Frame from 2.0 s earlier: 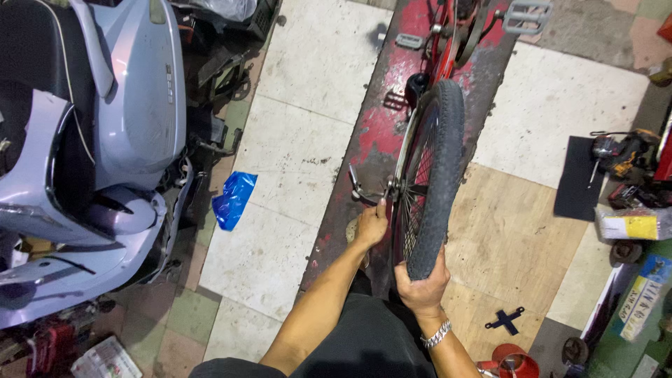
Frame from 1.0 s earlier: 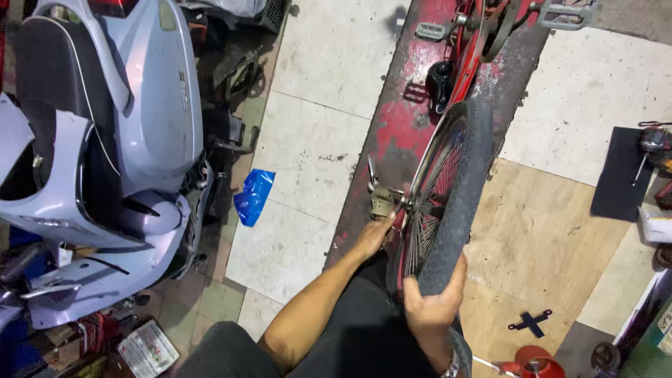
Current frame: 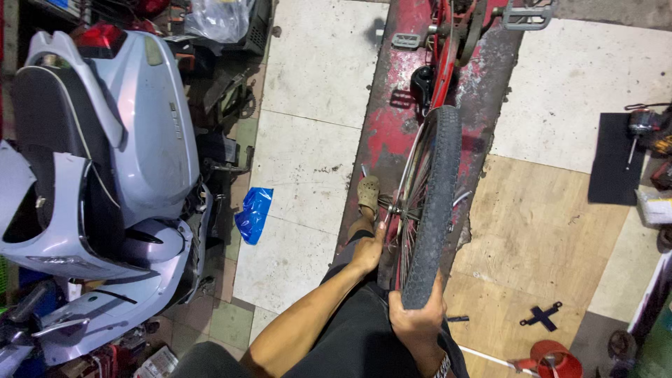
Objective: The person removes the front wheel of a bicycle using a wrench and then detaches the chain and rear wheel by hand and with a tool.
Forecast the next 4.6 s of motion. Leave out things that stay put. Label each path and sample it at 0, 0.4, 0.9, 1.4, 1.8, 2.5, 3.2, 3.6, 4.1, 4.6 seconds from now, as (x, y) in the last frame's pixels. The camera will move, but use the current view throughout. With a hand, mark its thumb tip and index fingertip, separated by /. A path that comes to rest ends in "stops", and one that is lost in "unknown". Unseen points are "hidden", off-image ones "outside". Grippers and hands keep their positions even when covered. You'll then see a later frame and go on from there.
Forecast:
bicycle front wheel with red rim: (428, 206) (429, 213) (424, 218) (412, 226) (414, 228) (418, 232) stops
metal socket wrench: (384, 225) (379, 208) (386, 188) (374, 241) (391, 175) (382, 205) (381, 219) (384, 204) (377, 231) (390, 178)
left hand: (382, 225)/(377, 253) (388, 204)/(383, 213) (399, 174)/(381, 160) (361, 243)/(375, 227) (396, 160)/(382, 142) (370, 206)/(385, 189) (367, 232)/(378, 228) (386, 208)/(390, 196) (375, 247)/(377, 226) (394, 170)/(390, 166)
right hand: (398, 289)/(431, 265) (397, 295)/(431, 267) (400, 288)/(420, 265) (401, 283)/(419, 256) (400, 284)/(417, 259) (400, 280)/(418, 253) stops

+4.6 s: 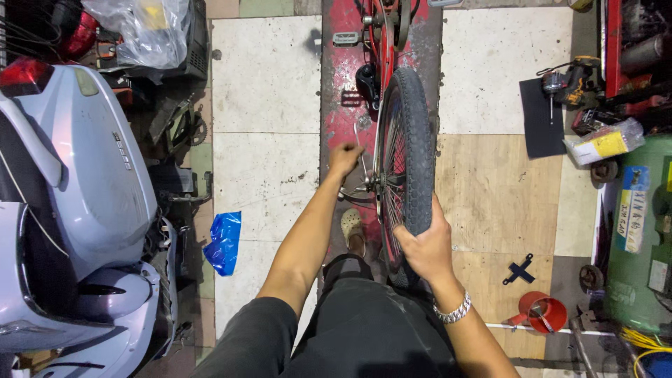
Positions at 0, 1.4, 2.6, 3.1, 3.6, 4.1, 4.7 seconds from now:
metal socket wrench: (361, 155) (358, 183) stops
left hand: (363, 146)/(358, 145) (369, 179)/(362, 179) (368, 174)/(364, 186) (367, 174)/(365, 178) (364, 170)/(364, 188) (366, 175)/(362, 180) (365, 168)/(367, 175)

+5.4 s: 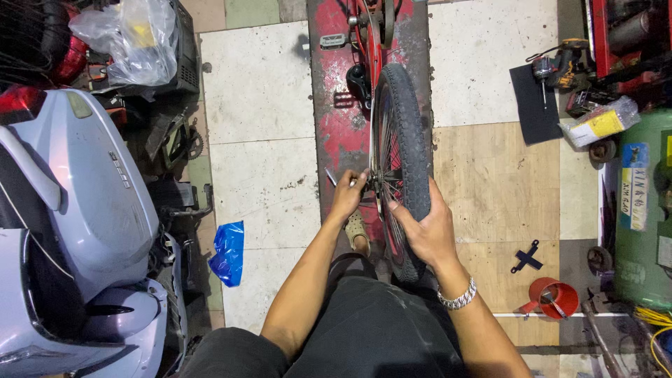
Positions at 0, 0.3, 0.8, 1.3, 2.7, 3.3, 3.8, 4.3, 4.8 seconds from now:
metal socket wrench: (355, 182) (352, 179) (347, 179) (357, 182) (402, 271) (507, 144) (524, 37) (483, 29) (461, 33)
U-shaped metal wire stay: (372, 136) (372, 136) (372, 136) (412, 133) (440, 273) (600, 124) (583, 24) (514, 17) (486, 21)
left hand: (364, 174)/(361, 181) (360, 167)/(359, 184) (357, 173)/(362, 180) (368, 185)/(362, 173) (416, 268)/(407, 270) (536, 165)/(517, 164) (541, 32)/(528, 46) (493, 25)/(485, 37) (469, 29)/(464, 42)
right hand: (392, 203)/(406, 178) (396, 199)/(408, 178) (396, 198)/(407, 175) (430, 191)/(435, 169) (453, 280)/(450, 278) outside (650, 9)/(633, 15) (562, 24)/(570, 17) outside

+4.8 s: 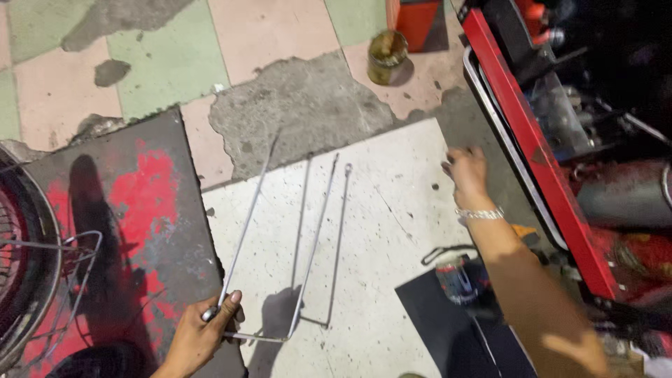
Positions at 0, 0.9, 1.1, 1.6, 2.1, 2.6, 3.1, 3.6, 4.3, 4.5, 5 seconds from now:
metal socket wrench: (213, 313) (219, 326) (217, 343) (223, 343) (184, 344) outside (269, 377) (274, 362) (281, 342) outside outside
U-shaped metal wire stay: (284, 252) (288, 265) (286, 263) (289, 262) (243, 265) (292, 315) (323, 315) (368, 222) (392, 196) (395, 199) outside
large deep steel tray: (510, 147) (514, 155) (512, 151) (475, 203) (405, 213) (401, 219) (401, 219) (401, 219) (400, 196) (410, 202) outside
stack of small steel trays: hidden hidden hidden (466, 164) (393, 186) (410, 176) (226, 136) (219, 179) stops
left hand: (235, 297)/(236, 322) (243, 304)/(241, 331) (239, 306)/(239, 331) (246, 305)/(245, 333) (207, 319)/(214, 347) (262, 373)/outside (289, 360)/outside (355, 284)/(351, 274) (293, 286)/(307, 293) (260, 360)/(272, 368) outside
right hand: (450, 151)/(459, 141) (479, 210)/(516, 176) (477, 194)/(512, 164) (392, 236)/(400, 214) (411, 261)/(416, 264) (434, 236)/(428, 231) (241, 187)/(248, 181) (260, 278)/(263, 252) (400, 299)/(396, 301) (402, 331)/(400, 328) outside

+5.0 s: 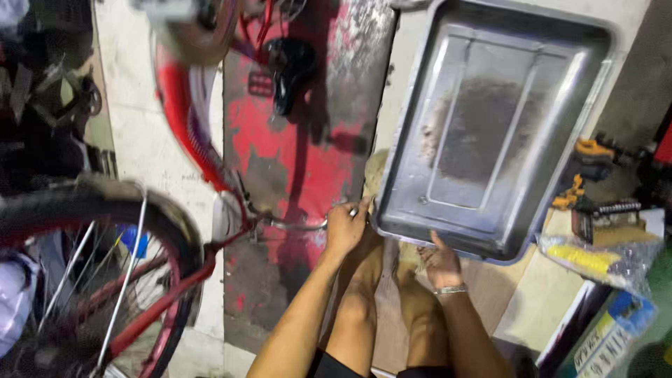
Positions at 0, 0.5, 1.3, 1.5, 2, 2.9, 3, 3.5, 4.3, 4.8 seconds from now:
bicycle front wheel with red rim: (79, 294) (79, 294) (79, 294) (79, 294) (79, 294) (79, 294) (79, 294) (79, 294) outside outside
metal socket wrench: (353, 214) (310, 314) (284, 359) outside outside (200, 314) (198, 318) (144, 365) outside outside
U-shaped metal wire stay: (479, 131) (414, 219) (401, 227) stops
large deep steel tray: (491, 131) (418, 227) (396, 238) stops
left hand: (366, 209)/(364, 215) (319, 309)/(317, 305) (287, 349)/(295, 347) outside outside (118, 280)/(126, 270) (108, 282)/(115, 271) (121, 279)/(129, 268) outside outside
right hand: (435, 240)/(431, 235) (377, 297)/(378, 292) (340, 333)/(341, 314) outside outside (183, 303)/(190, 302) (181, 309)/(185, 307) (166, 309)/(184, 302) outside outside

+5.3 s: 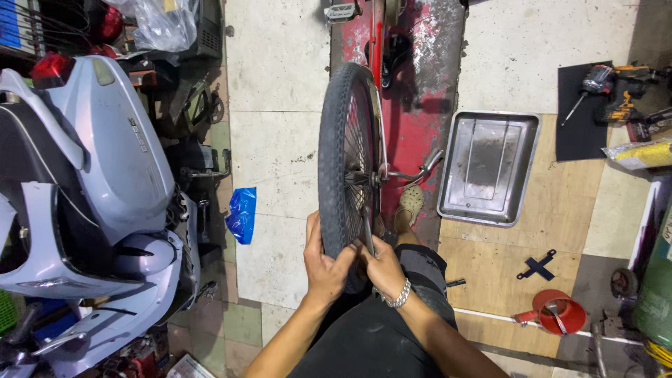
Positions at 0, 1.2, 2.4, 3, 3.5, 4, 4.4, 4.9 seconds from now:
bicycle front wheel with red rim: (349, 176) outside stops
metal socket wrench: (369, 233) (323, 316) (464, 334) (584, 216) hidden hidden hidden (620, 247)
left hand: (351, 244)/(337, 207) (271, 308)/(273, 303) (455, 306)/(458, 309) (601, 222)/(575, 237) (612, 225)/(610, 240) (622, 246)/(628, 262) (611, 259)/(620, 274) (628, 222)/(636, 234)
right hand: (355, 242)/(351, 245) (319, 323)/(317, 323) (472, 359)/(463, 357) outside outside outside outside outside

